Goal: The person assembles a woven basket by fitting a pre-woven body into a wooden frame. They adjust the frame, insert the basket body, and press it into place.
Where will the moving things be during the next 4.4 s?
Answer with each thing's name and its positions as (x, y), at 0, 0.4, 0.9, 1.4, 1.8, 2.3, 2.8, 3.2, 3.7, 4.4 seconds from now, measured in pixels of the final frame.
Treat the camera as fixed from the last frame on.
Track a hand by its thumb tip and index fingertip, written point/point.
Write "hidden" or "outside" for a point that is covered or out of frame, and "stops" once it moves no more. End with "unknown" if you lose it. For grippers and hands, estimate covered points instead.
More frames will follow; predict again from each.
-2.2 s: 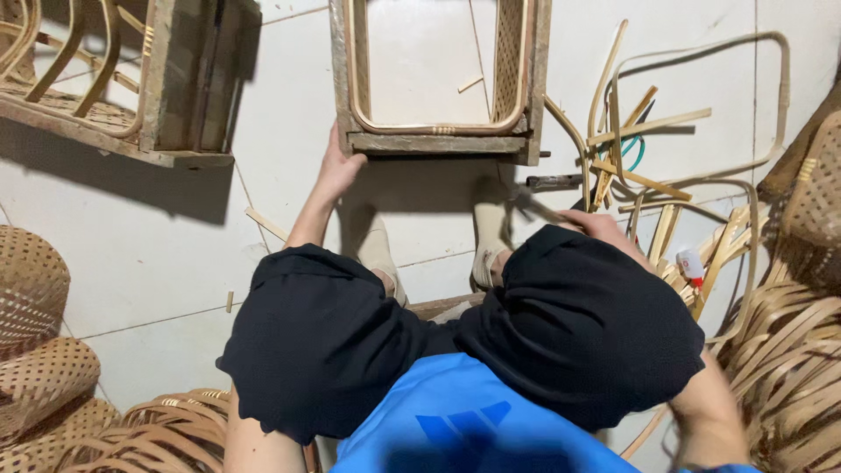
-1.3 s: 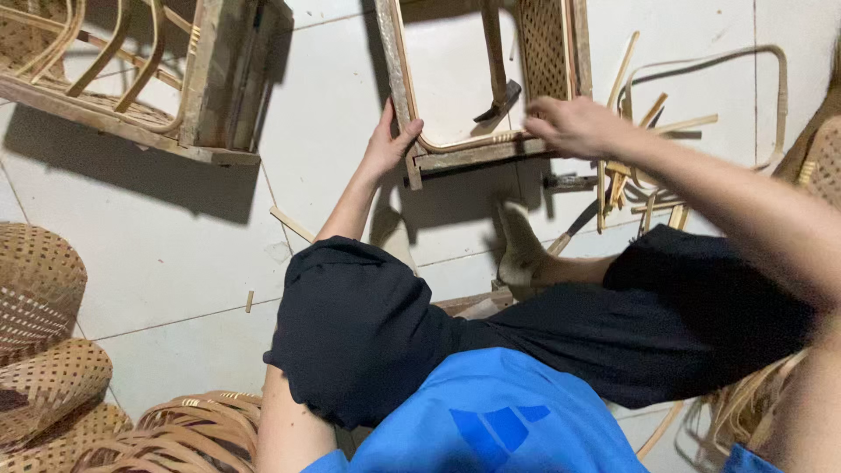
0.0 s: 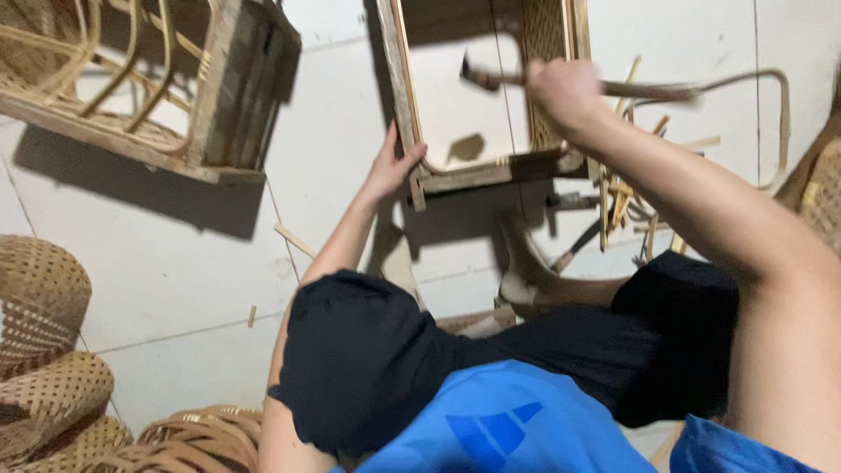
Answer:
wooden box frame mold: (486, 85) (488, 93) (503, 103) (471, 85) (466, 50) (464, 53) (486, 86) (490, 77) (487, 79) (496, 80)
hammer with wooden handle: (565, 85) (519, 297) (476, 285) outside (742, 194) (690, 215) stops
knife with dark blade: (576, 246) (576, 246) (576, 246) (576, 246) (576, 246) (576, 246) (533, 176) (468, 67) (427, 68) (450, 83)
left hand: (426, 146)/(396, 115) (426, 142)/(395, 112) (432, 147)/(388, 114) (407, 140)/(383, 117) (418, 146)/(396, 126) (416, 150)/(394, 134) (426, 156)/(394, 130) (427, 150)/(396, 129) stops
right hand: (550, 86)/(538, 72) (507, 274)/(490, 279) (469, 251)/(456, 255) (804, 261)/(786, 280) (697, 217)/(726, 203) (581, 244)/(599, 246) (601, 223)/(612, 211) (467, 71)/(455, 18) (404, 42)/(394, 11) (409, 50)/(401, 33)

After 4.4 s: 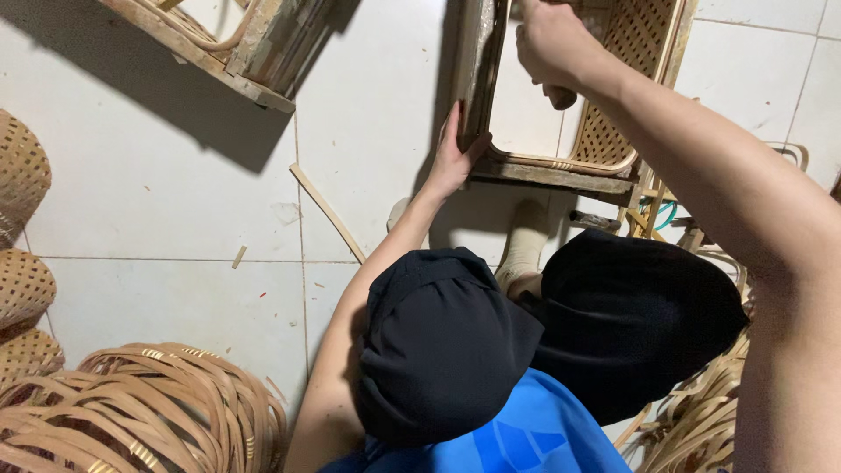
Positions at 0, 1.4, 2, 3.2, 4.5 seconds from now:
wooden box frame mold: (578, 89) (565, 100) (566, 96) (560, 74) (581, 65)
woven bamboo basket body: (585, 79) (585, 79) (585, 79) (585, 79) (554, 52)
knife with dark blade: (555, 76) (517, 129) (503, 105) hidden (678, 196)
left hand: (488, 137)/(456, 98) (491, 165)/(452, 104) (459, 178)/(443, 109) (530, 172)/(538, 161) (453, 74)/outside
right hand: (527, 24)/(520, 2) (505, 126)/(512, 89) (531, 132)/(505, 94) (567, 212)/(609, 177) (596, 125)/(641, 66)

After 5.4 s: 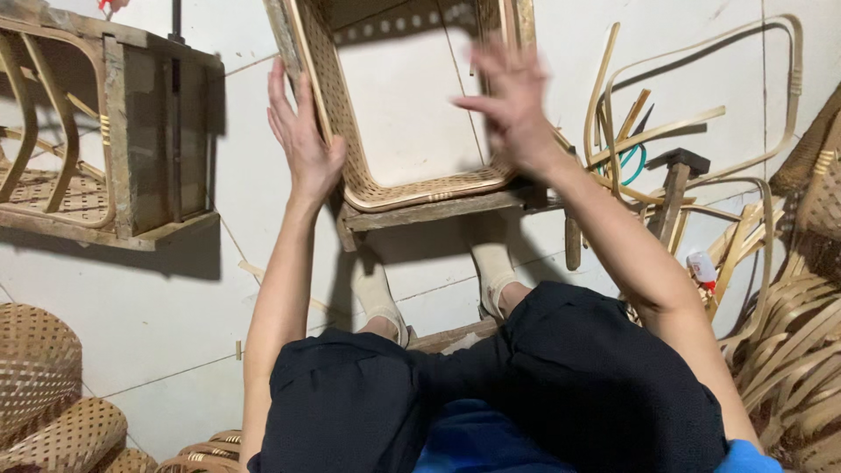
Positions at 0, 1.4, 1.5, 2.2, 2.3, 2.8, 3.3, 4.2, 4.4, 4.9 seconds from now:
wooden box frame mold: (414, 112) (466, 65) (467, 65) (448, 82) (441, 85) (441, 110) stops
woven bamboo basket body: (407, 89) (424, 63) (424, 63) (424, 63) (424, 63) (409, 70) (421, 71) (479, 74) (463, 52) (442, 36)
left hand: (327, 133)/(301, 62) (458, 192)/(459, 171) (456, 194)/(456, 172) (453, 192)/(452, 178) (448, 188)/(450, 166) (330, 134)/(310, 68) (326, 120)/(294, 49) (279, 132)/(267, 32) (322, 165)/(277, 63) (350, 178)/(301, 83)
right hand: (504, 89)/(492, 36) (556, 171)/(541, 160) (558, 167)/(539, 162) (518, 202)/(538, 161) (524, 201)/(536, 156) (494, 93)/(524, 18) (524, 81)/outside (739, 111)/(698, 6) (655, 148)/(665, 58) (612, 141)/(626, 74)

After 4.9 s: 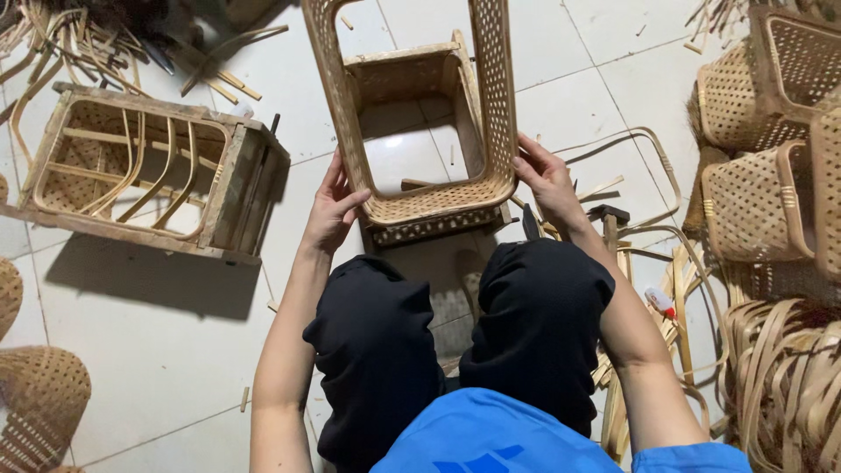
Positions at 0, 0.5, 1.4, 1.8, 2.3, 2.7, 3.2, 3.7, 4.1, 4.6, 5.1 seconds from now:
wooden box frame mold: (418, 138) (418, 138) (418, 138) (418, 138) (418, 138) (418, 138) (437, 129) (416, 136) (422, 136) (419, 143) (417, 144)
woven bamboo basket body: (414, 99) (438, 66) hidden hidden outside hidden hidden hidden hidden hidden hidden
left hand: (366, 194)/(342, 145) (344, 184)/(329, 134) (378, 185)/(388, 203) (359, 200)/(363, 203) (362, 208)/(377, 216) (331, 248)/(355, 245) (366, 233)/(339, 198) (385, 234)/(353, 208) (382, 227)/(359, 215) stops
right hand: (516, 161)/(514, 131) (494, 175)/(486, 169) unknown

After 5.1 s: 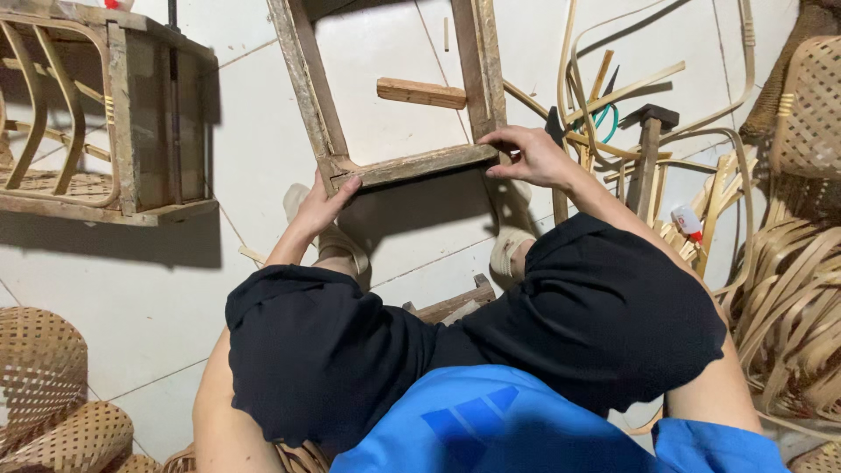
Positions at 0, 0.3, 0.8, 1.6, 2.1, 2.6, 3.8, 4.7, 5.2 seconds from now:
wooden box frame mold: (392, 72) (394, 87) (395, 152) (350, 51) (358, 47) outside (330, 31) (313, 0) (400, 39)
left hand: (356, 179)/(334, 157) (360, 196)/(337, 169) (359, 291)/(351, 267) (298, 57)/(244, 1) (313, 23)/outside outside/(262, 12) (302, 64)/(253, 5) outside/(256, 7) (275, 7)/(273, 16)
right hand: (490, 176)/(481, 141) (492, 192)/(479, 154) (524, 237)/(494, 210) (448, 25)/(429, 2) (409, 92)/(416, 89) outside (363, 46)/(334, 17) (437, 24)/outside outside

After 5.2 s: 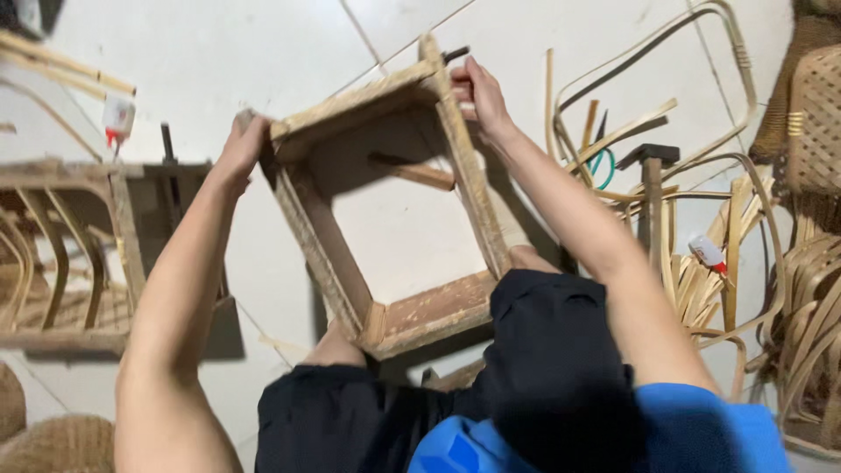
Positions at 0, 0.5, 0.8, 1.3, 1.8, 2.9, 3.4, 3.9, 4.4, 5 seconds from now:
wooden box frame mold: (384, 210) (377, 204) (373, 207) (373, 205) (375, 205) (371, 212) (363, 219) (385, 216) (385, 218) (381, 229)
left hand: (267, 123)/(267, 125) (249, 124)/(234, 114) (250, 125)/(230, 116) (253, 126)/(227, 117) (258, 127)/(229, 117) (481, 229)/(473, 220) (451, 213)/(449, 212) (278, 132)/(287, 137) (266, 126)/(276, 135) (271, 158)/(280, 165)
right hand: (462, 67)/(455, 67) (460, 68)/(439, 66) (457, 70)/(445, 65) (453, 75)/(444, 69) (456, 73)/(445, 69) (447, 69)/(427, 68) (438, 72)/(428, 68) (437, 71)/(438, 79) (441, 65)/(439, 62) (442, 95)/(442, 81)

